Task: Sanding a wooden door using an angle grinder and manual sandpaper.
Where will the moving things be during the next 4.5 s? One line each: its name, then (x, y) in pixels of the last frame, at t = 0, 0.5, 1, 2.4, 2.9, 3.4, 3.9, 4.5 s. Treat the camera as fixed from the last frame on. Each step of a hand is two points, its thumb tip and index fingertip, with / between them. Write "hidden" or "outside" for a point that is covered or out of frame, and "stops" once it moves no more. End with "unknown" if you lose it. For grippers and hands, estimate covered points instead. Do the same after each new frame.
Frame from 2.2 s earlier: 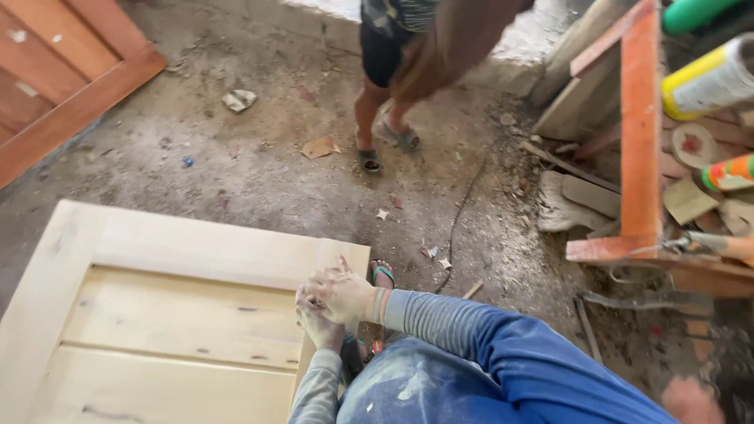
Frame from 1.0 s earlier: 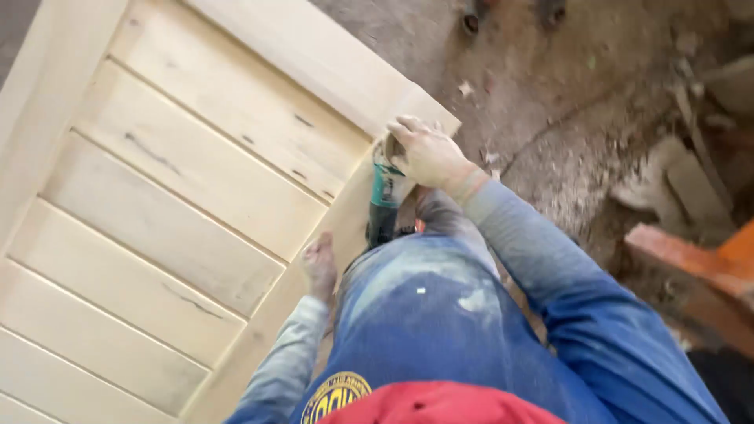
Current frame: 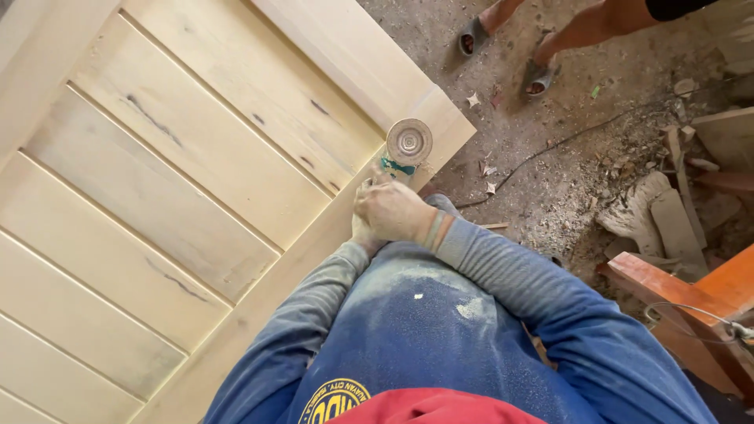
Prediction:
teal angle grinder: (395, 174) (396, 205) (397, 185) (392, 188) (397, 180) (398, 179) (396, 181) (356, 207)
worn brown sanding disc: (409, 141) (409, 140) (405, 142) hidden (408, 141) (407, 141) (407, 142) (403, 156)
left hand: (400, 203)/(380, 172) (408, 211)/(377, 170) (406, 214)/(375, 162) (413, 211)/(375, 165) (409, 213)/(376, 164) (407, 215)/(373, 163) (405, 205)/(378, 173) (369, 227)/(346, 199)
right hand: (375, 199)/(376, 194) (382, 174)/(374, 169) (407, 146)/(403, 131) (406, 161)/(382, 150) (411, 151)/(412, 134) (411, 150)/(415, 136) (415, 151)/(426, 145) (430, 155)/(434, 157)

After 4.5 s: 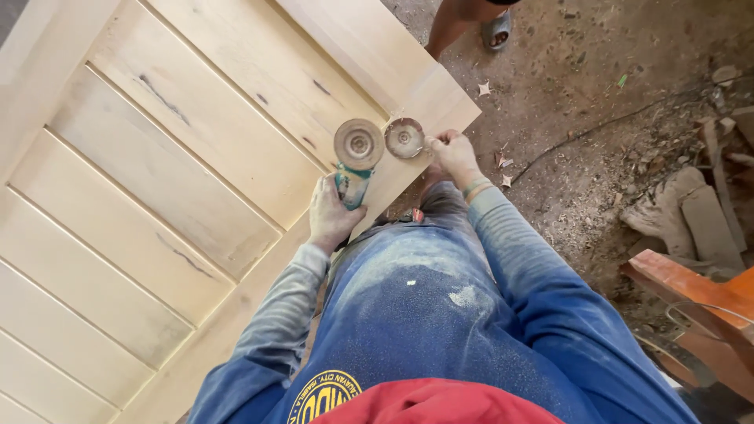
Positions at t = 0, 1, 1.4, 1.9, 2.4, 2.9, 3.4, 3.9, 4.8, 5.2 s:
teal angle grinder: (351, 186) (346, 201) (343, 204) (352, 199) (354, 202) (363, 202) (337, 208) (349, 201) (359, 194) (362, 200)
worn brown sanding disc: (404, 138) (397, 157) (390, 155) (412, 149) (414, 153) (400, 146) (404, 154) (399, 153) (414, 128) (424, 125)
left hand: (364, 206)/(342, 177) (353, 222)/(333, 187) (356, 230)/(342, 196) (362, 229)/(343, 193) (365, 230)/(347, 198) (360, 227)/(344, 192) (346, 231)/(325, 197) (354, 224)/(334, 187) (369, 219)/(341, 182) (366, 222)/(347, 189)
right hand: (432, 137)/(436, 139) (408, 142)/(419, 131) (371, 168)/(368, 148) (386, 167)/(388, 156) (391, 172)/(391, 162) (389, 172)/(391, 164) (419, 151)/(415, 154) (405, 162)/(409, 161) (426, 136)/(429, 139) (440, 130)/(441, 138)

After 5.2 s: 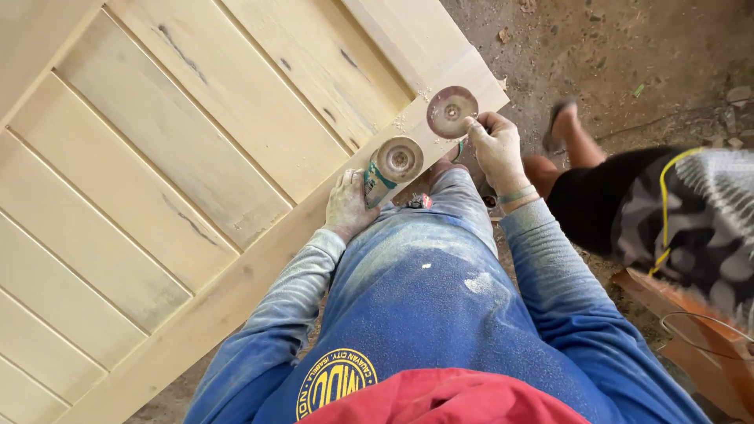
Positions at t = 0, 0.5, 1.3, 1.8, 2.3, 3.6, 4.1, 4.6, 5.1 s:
worn brown sanding disc: (452, 112) (399, 156) (401, 155) (400, 155) (397, 159) (393, 157) (399, 154) (398, 152) (405, 151)
left hand: (379, 207)/(364, 171) (393, 196)/(362, 150) (395, 156)/(394, 129) (393, 160)/(388, 136) (392, 150)/(396, 135) (388, 153)/(395, 130) (390, 152)/(392, 127) (391, 151)/(392, 128) (391, 149)/(389, 133)
right hand: (469, 119)/(468, 127) (416, 155)/(423, 156) (404, 159)/(425, 148) (404, 162)/(418, 147) (401, 159)/(409, 145) (396, 158)/(400, 139) (401, 155)/(401, 132) (408, 149)/(406, 123) (410, 152)/(415, 126)

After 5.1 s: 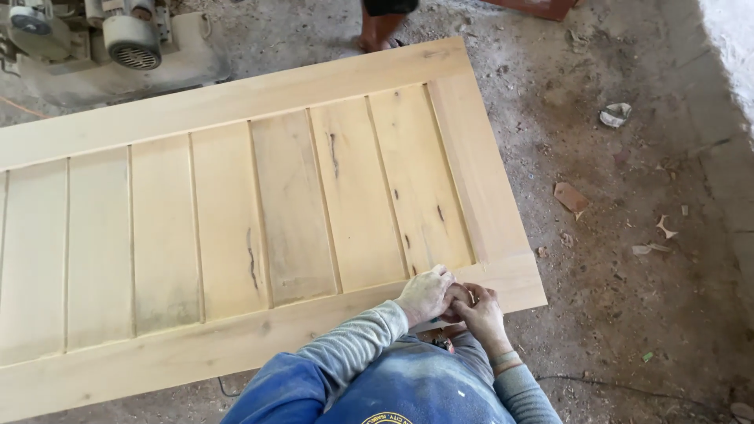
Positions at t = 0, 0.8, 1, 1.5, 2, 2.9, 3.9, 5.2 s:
teal angle grinder: (431, 318) (426, 315) (425, 315) (422, 313) (423, 316) (398, 332) (386, 381) hidden
worn brown sanding disc: (457, 302) (453, 302) (453, 301) (454, 302) (457, 299) (453, 293) (409, 380) hidden
left hand: (449, 295)/(452, 282) (448, 300)/(446, 283) (449, 297)/(444, 283) (449, 293)/(449, 282) (453, 289)/(450, 279) (434, 318)/(422, 292) outside outside
right hand: (456, 305)/(467, 287) (478, 295)/(485, 285) (467, 302)/(465, 293) (456, 307)/(475, 279) (458, 298)/(469, 289) (460, 299)/(465, 285) (308, 357)/(309, 350) outside

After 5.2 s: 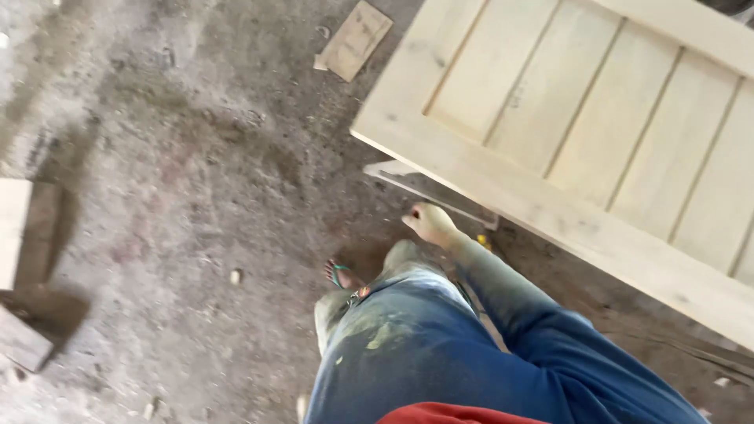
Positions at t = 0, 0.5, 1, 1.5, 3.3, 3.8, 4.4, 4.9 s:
right hand: (400, 227)/(409, 225) (303, 154)/(312, 157) outside/(351, 16) outside unknown

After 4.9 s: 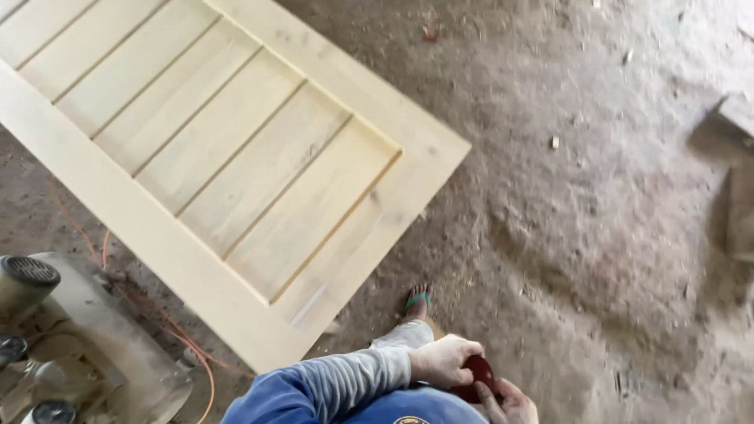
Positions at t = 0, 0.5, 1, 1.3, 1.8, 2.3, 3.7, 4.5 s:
dark red sanding disc: (476, 375) (531, 197) (553, 68) (517, 13) outside outside outside outside
left hand: (474, 369)/(483, 358) (530, 188)/(530, 187) (549, 66)/(543, 68) (516, 11)/(507, 13) outside outside outside outside
right hand: (483, 376)/(485, 371) (530, 206)/(535, 212) (560, 65)/(564, 73) (526, 11)/(526, 19) outside outside outside outside

